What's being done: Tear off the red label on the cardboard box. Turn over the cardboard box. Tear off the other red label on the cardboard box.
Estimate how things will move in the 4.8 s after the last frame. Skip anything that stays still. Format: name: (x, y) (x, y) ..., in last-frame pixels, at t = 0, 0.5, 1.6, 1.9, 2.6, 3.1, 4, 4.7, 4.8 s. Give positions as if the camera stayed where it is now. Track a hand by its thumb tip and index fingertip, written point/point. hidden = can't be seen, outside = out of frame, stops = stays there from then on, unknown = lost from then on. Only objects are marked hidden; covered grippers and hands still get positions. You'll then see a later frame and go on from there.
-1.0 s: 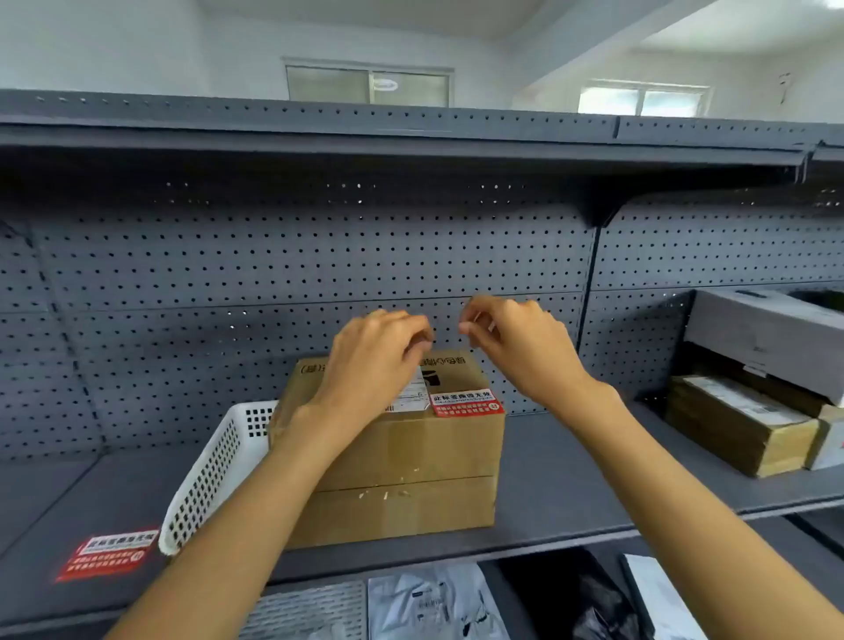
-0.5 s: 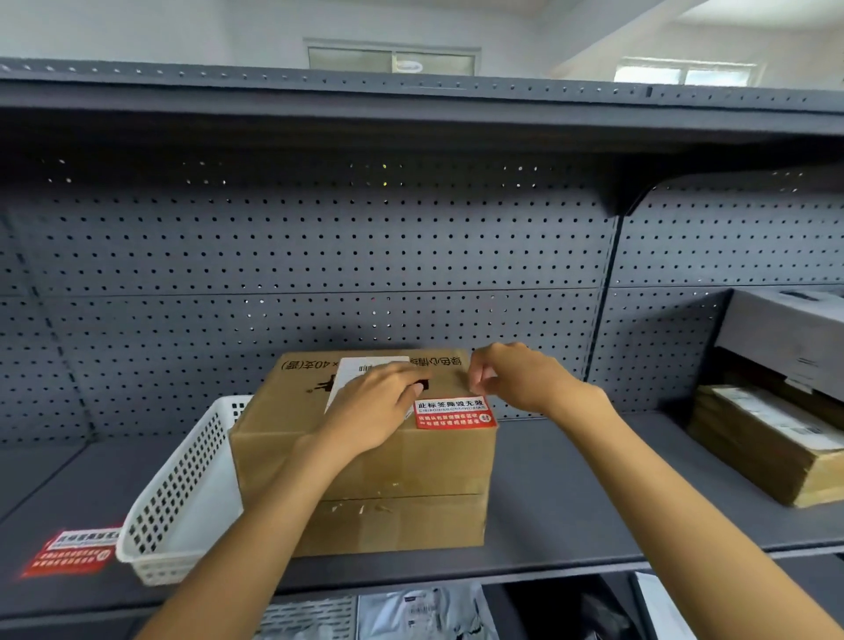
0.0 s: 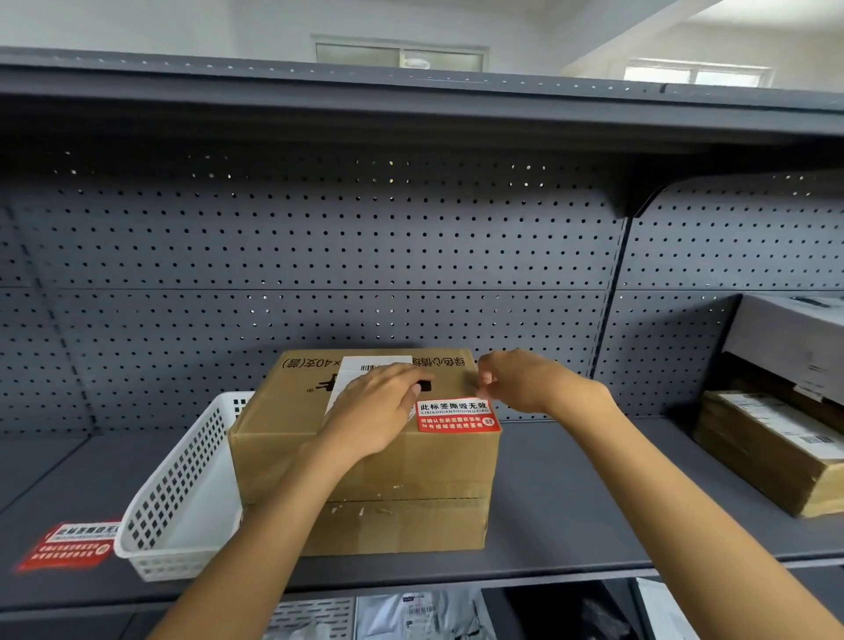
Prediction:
brown cardboard box with shipping label: (369, 453) (369, 453) (369, 456) (369, 456) (387, 444) (389, 433) stops
red and white sticker label: (456, 416) (458, 404) (425, 469) (412, 477) (408, 406) (396, 420) stops
left hand: (417, 383)/(431, 369) (414, 385)/(429, 367) (328, 455)/(326, 396) (319, 438)/(313, 385) (328, 353)/(336, 340) (337, 340)/(362, 316) (366, 373)/(356, 320) (375, 387)/(355, 326) (374, 386)/(355, 326)
right hand: (479, 388)/(485, 385) (487, 369)/(489, 368) (459, 436)/(464, 439) (448, 441)/(452, 446) (449, 379)/(450, 381) (419, 383)/(438, 389) (412, 388)/(432, 397) (392, 365)/(431, 343) (381, 378)/(420, 325)

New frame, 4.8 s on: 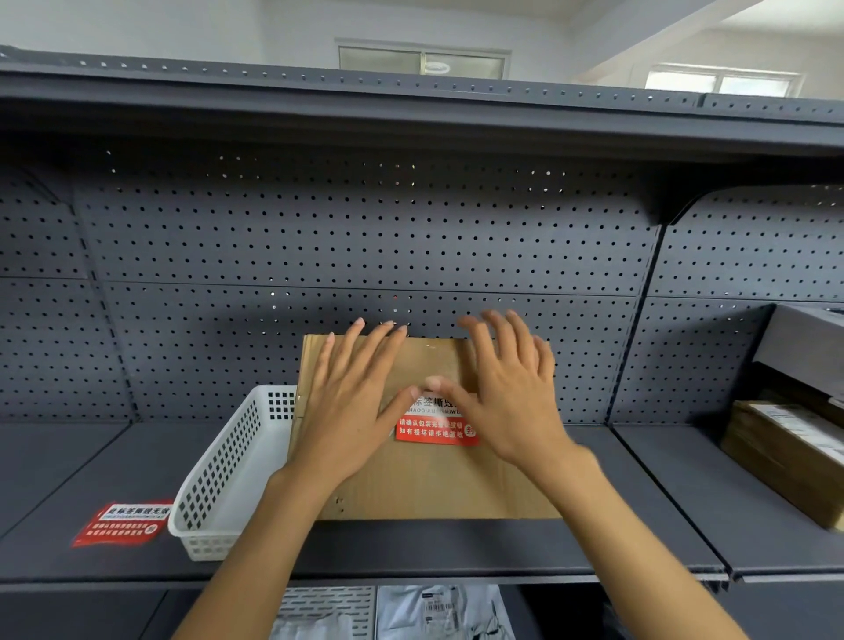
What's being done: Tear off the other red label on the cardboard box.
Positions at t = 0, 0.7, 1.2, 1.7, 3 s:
red and white sticker label: (437, 418) (440, 411) (441, 411) (438, 401) (433, 369)
left hand: (419, 382)/(399, 324) (407, 383)/(400, 332) (426, 406)/(410, 350) (402, 408)/(387, 355) (386, 372)/(368, 360)
right hand: (428, 375)/(462, 325) (478, 374)/(482, 333) (445, 410)/(477, 351) (471, 405)/(495, 352) (489, 381)/(500, 363)

